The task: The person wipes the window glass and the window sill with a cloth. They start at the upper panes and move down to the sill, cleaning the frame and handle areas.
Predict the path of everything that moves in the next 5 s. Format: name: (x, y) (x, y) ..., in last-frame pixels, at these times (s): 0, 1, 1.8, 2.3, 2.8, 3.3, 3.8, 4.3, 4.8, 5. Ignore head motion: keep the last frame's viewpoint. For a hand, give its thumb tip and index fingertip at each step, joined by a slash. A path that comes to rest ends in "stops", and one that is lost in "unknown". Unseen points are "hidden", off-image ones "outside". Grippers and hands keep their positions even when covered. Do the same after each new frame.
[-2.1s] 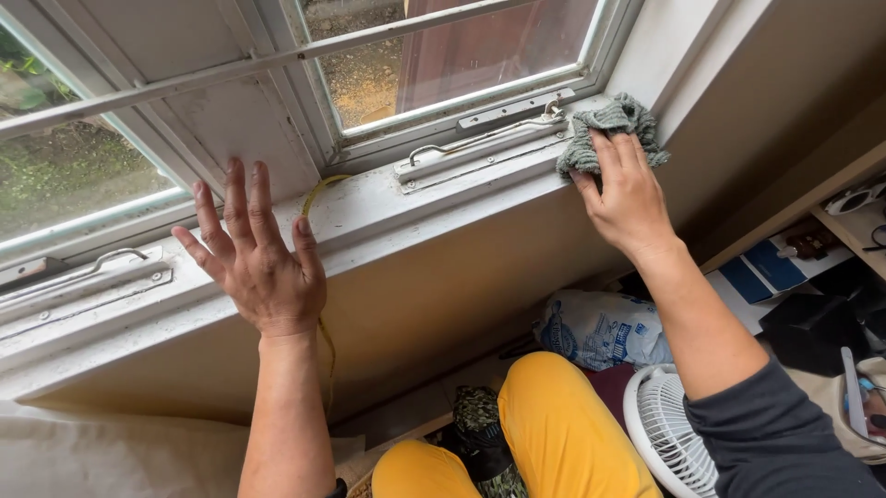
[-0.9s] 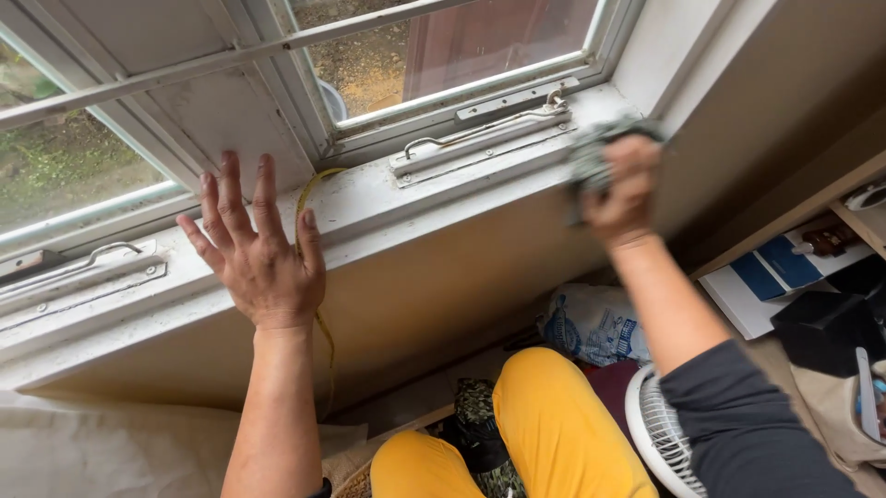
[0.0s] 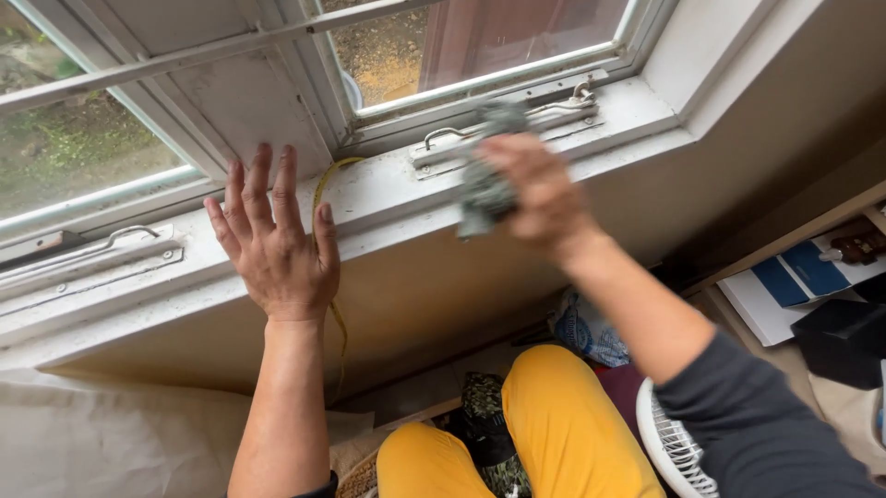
gray-green knitted cloth: (491, 169) (458, 141) (358, 149) (384, 171) (625, 122) (483, 195) (464, 205) (604, 148) (375, 226) (474, 194)
right hand: (509, 185)/(483, 153) (466, 173)/(446, 155) (369, 167)/(352, 140) (392, 228)/(351, 186) (577, 160)/(593, 123) (477, 234)/(485, 213) (421, 257)/(428, 224) (578, 197)/(588, 165) (367, 288)/(343, 253) (481, 237)/(452, 213)

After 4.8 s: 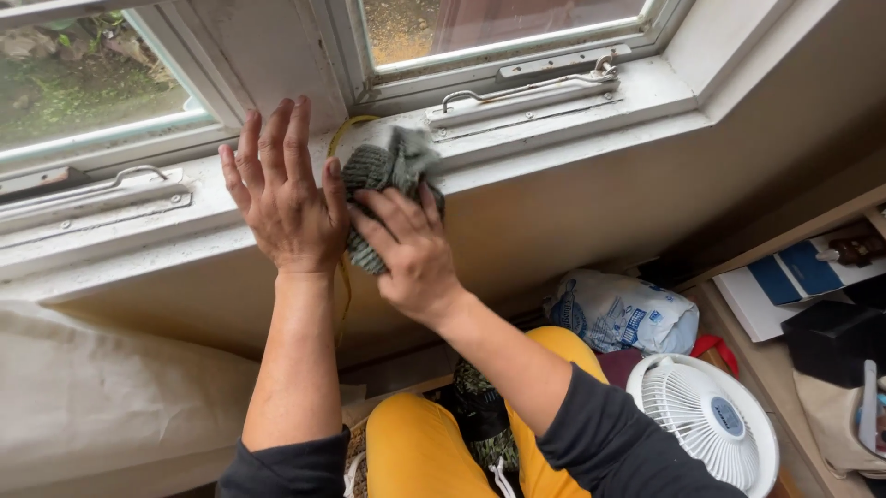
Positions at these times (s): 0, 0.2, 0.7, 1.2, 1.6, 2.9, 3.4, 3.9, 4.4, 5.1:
gray-green knitted cloth: (390, 183) (491, 157) (431, 151) (667, 86) (660, 77) outside outside (705, 20) (729, 39) (764, 87)
left hand: (330, 160)/(301, 103) (330, 160)/(298, 101) (335, 156)/(304, 102) (327, 157)/(296, 102) (335, 156)/(306, 103) (540, 144)/(522, 69) (537, 143)/(518, 72) stops
right hand: (377, 246)/(357, 207) (495, 202)/(469, 174) (375, 202)/(381, 147) (633, 113)/(638, 86) (654, 118)/(634, 71) outside (771, 1)/outside (685, 79)/(678, 37) (727, 65)/(692, 46) (717, 122)/(704, 112)

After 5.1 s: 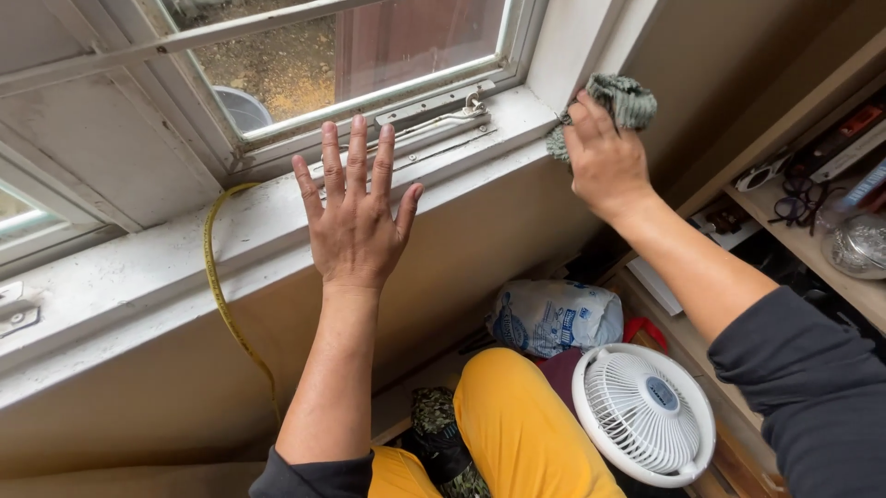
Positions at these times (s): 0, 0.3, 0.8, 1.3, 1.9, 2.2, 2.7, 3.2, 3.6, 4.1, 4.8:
gray-green knitted cloth: (612, 108) (558, 147) (531, 166) (530, 116) (514, 121) (452, 103) (412, 103) (360, 170) (528, 129) (474, 169) (448, 130)
left hand: (422, 183)/(391, 125) (427, 182)/(393, 123) (427, 200)/(406, 135) (329, 192)/(295, 129) (325, 195)/(284, 134) (321, 195)/(270, 130) (314, 195)/(252, 126) (318, 199)/(258, 129) (322, 196)/(264, 128) (311, 195)/(262, 129) (315, 199)/(266, 132)
right hand: (583, 141)/(571, 135) (540, 186)/(533, 147) (513, 187)/(499, 156) (521, 145)/(511, 99) (533, 130)/(516, 103) (423, 146)/(406, 110) (433, 111)/(419, 73) (365, 226)/(319, 196) (497, 175)/(487, 135) (452, 200)/(452, 179) (444, 175)/(425, 149)

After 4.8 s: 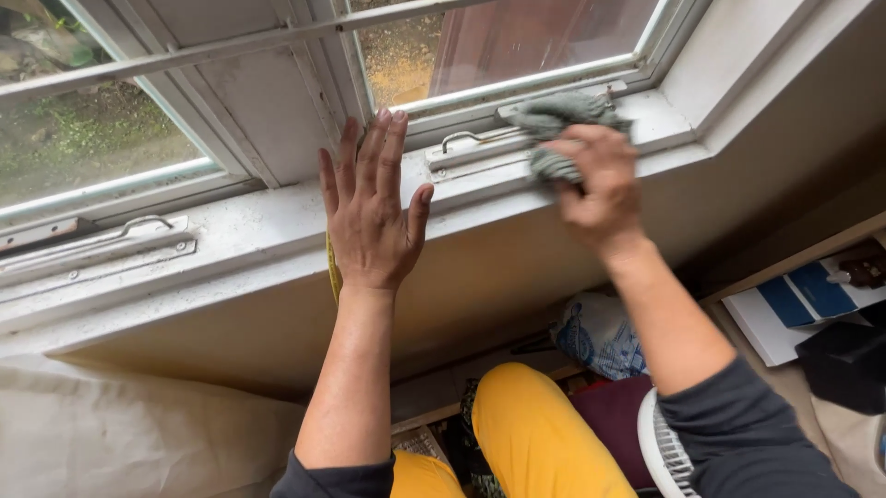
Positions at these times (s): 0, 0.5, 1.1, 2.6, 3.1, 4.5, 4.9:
gray-green knitted cloth: (568, 131) (464, 161) (513, 161) (693, 157) (689, 155) (710, 119) (682, 115)
left hand: (434, 185)/(401, 116) (438, 189)/(405, 116) (438, 195)/(404, 119) (439, 188)/(414, 124) (443, 186)/(416, 123) (450, 191)/(424, 128) (445, 190)/(421, 130)
right hand: (553, 177)/(540, 148) (445, 222)/(426, 185) (481, 207)/(483, 181) (682, 195)/(688, 138) (679, 172)/(691, 143) (689, 166)/(726, 93) (660, 119)/(646, 65)

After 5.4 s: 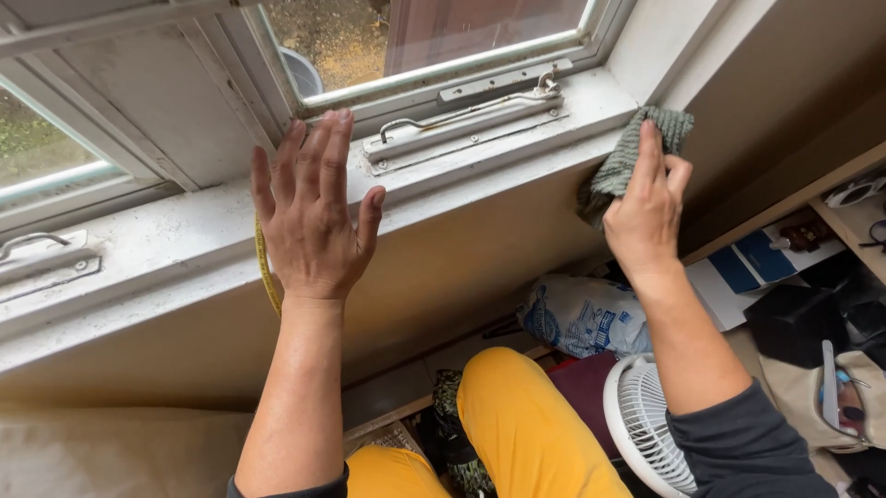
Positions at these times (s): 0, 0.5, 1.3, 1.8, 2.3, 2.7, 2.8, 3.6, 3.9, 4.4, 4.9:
gray-green knitted cloth: (637, 155) (501, 217) (582, 141) (385, 177) (436, 173) (378, 141) (361, 151) (332, 165) (328, 158) (302, 152) (574, 2)
left hand: (383, 185)/(350, 118) (381, 186)/(349, 120) (388, 187)/(351, 121) (348, 206)/(312, 125) (353, 210)/(308, 130) (321, 247)/(273, 167) (309, 240)/(261, 163) (201, 200)/(140, 130) (221, 197)/(176, 127) (230, 193)/(192, 120) (256, 192)/(216, 125)
right hand: (642, 194)/(655, 123) (560, 221)/(528, 165) (609, 164)/(583, 114) (369, 250)/(335, 208) (464, 157)/(438, 127) (325, 195)/(301, 161) (297, 211)/(273, 176) (312, 223)/(282, 178) (319, 212)/(288, 185) (357, 167)/(300, 130) (597, 12)/outside

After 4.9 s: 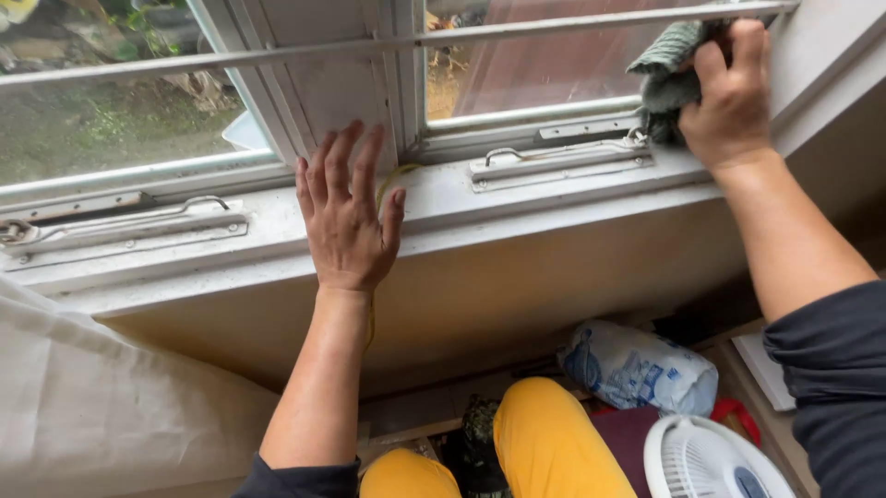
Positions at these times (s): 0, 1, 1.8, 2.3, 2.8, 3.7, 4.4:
gray-green knitted cloth: (676, 72) (742, 38) (771, 10) (508, 30) outside outside (441, 103)
left hand: (399, 191)/(378, 135) (412, 197)/(392, 144) (409, 196)/(389, 144) (400, 194)/(382, 145) (409, 197)/(389, 146) (413, 197)/(392, 147) (405, 198)/(384, 145)
right hand: (696, 82)/(683, 64) (725, 9)/outside (713, 43)/outside (480, 37)/(448, 16) outside outside (485, 106)/(459, 45)

